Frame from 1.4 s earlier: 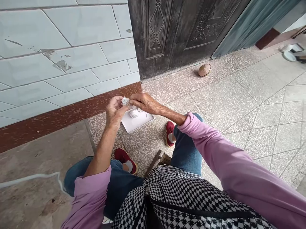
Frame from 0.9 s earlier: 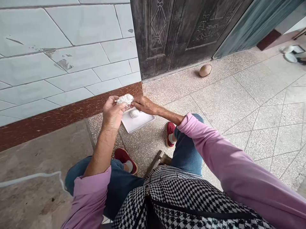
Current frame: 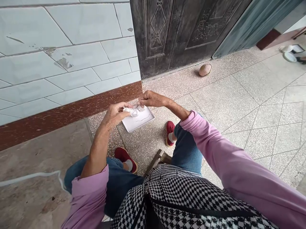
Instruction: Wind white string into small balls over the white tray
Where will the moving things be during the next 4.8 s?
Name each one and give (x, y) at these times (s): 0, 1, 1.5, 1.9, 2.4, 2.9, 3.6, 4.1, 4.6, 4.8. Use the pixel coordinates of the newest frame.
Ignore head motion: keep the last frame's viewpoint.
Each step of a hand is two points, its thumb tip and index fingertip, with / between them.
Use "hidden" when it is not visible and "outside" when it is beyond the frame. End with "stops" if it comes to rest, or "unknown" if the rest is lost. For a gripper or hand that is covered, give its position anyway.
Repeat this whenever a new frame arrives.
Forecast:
white string ball: (130, 111) (133, 105) (128, 98) (128, 99) (56, 87) (31, 109) (114, 92) (124, 98) (132, 101) (124, 96)
left hand: (131, 114)/(132, 110) (132, 109)/(127, 101) (129, 101)/(123, 97) (131, 101)/(129, 98) (53, 77)/(60, 90) (31, 107)/(33, 107) (118, 91)/(112, 94) (128, 100)/(124, 99) (134, 103)/(130, 102) (127, 98)/(122, 97)
right hand: (131, 103)/(144, 107) (130, 97)/(136, 100) (126, 101)/(127, 101) (124, 101)/(125, 94) (133, 78)/(142, 84) (205, 64)/(203, 69) (142, 88)/(140, 85) (123, 103)/(131, 106) (123, 96)/(137, 100) (128, 104)/(135, 107)

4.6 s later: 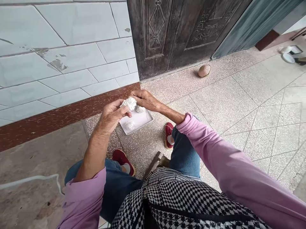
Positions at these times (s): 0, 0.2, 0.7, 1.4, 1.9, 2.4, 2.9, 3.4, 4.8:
white string ball: (130, 104) (121, 99) (135, 108) (121, 105) (129, 110) (127, 103) (121, 102) (130, 105) (132, 103)
left hand: (132, 107)/(127, 105) (125, 101)/(119, 99) (137, 112)/(134, 107) (124, 105)/(120, 100) (134, 109)/(131, 105) (130, 106)/(124, 100) (128, 106)/(121, 99) (134, 109)/(127, 100) (134, 108)/(126, 99)
right hand: (121, 98)/(136, 103) (126, 106)/(134, 110) (123, 98)/(137, 101) (128, 110)/(132, 114) (132, 103)/(136, 104) (124, 96)/(132, 99) (128, 107)/(132, 111) (122, 97)/(133, 100) (117, 93)/(132, 97)

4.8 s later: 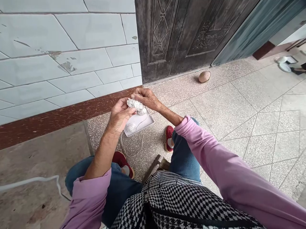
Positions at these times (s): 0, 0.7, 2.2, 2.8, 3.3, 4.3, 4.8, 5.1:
white string ball: (135, 105) (125, 101) (126, 102) (136, 108) (123, 101) (128, 102) (128, 105) (136, 108)
left hand: (137, 109)/(130, 101) (131, 106)/(122, 97) (129, 105)/(121, 99) (139, 113)/(135, 104) (127, 102)/(119, 96) (131, 104)/(123, 100) (137, 109)/(129, 101) (138, 111)/(134, 103)

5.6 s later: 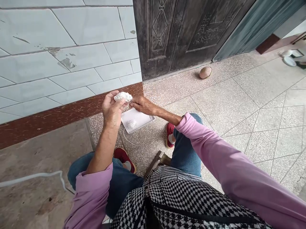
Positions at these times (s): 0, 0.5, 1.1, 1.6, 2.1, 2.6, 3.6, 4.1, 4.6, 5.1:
white string ball: (123, 97) (120, 99) (127, 98) (133, 106) (126, 98) (129, 104) (121, 99) (134, 105) (121, 97) (134, 103)
left hand: (126, 98)/(116, 95) (125, 98)/(112, 98) (131, 102)/(124, 95) (138, 109)/(130, 101) (130, 102)/(124, 95) (136, 106)/(126, 101) (125, 100)/(116, 96) (136, 109)/(133, 102) (123, 98)/(117, 95) (135, 106)/(130, 99)
right hand: (129, 104)/(130, 110) (129, 108)/(132, 113) (131, 104)/(133, 109) (132, 99)/(139, 103) (131, 99)/(135, 104) (131, 101)/(136, 106) (131, 114)/(135, 117) (135, 95)/(139, 100) (130, 109)/(134, 112) (133, 94)/(136, 101)

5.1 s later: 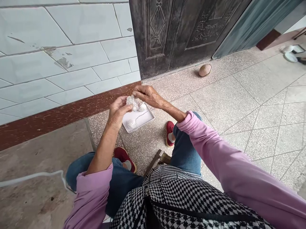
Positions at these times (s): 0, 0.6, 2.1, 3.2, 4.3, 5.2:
white string ball: (132, 102) (121, 95) (125, 101) (128, 103) (127, 99) (121, 96)
left hand: (134, 105)/(129, 98) (124, 96)/(115, 96) (132, 103)/(123, 99) (136, 105)/(129, 100) (133, 104)/(124, 97) (125, 100)/(119, 93)
right hand: (131, 93)/(135, 100) (129, 102)/(132, 107) (128, 101)/(132, 106) (128, 101)/(136, 104) (129, 100)/(133, 105) (150, 106)/(145, 104)

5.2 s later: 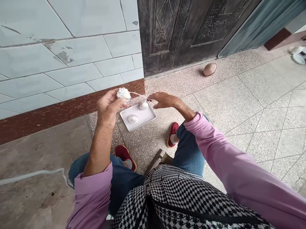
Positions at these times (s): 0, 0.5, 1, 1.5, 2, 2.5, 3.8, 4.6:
white string ball: (123, 94) (126, 93) (119, 92) (121, 91) (130, 95) (136, 97) (128, 95) (138, 102)
left hand: (127, 99)/(121, 91) (129, 95)/(123, 91) (123, 94)/(114, 91) (124, 93)/(114, 88) (134, 98)/(124, 94) (137, 101)/(129, 91) (128, 98)/(122, 92) (140, 103)/(133, 97)
right hand: (153, 106)/(147, 104) (131, 102)/(134, 106) (130, 103)/(134, 109) (140, 101)/(141, 107) (131, 100)/(135, 105) (129, 91)/(138, 96) (132, 99)/(135, 104) (131, 89)/(142, 95)

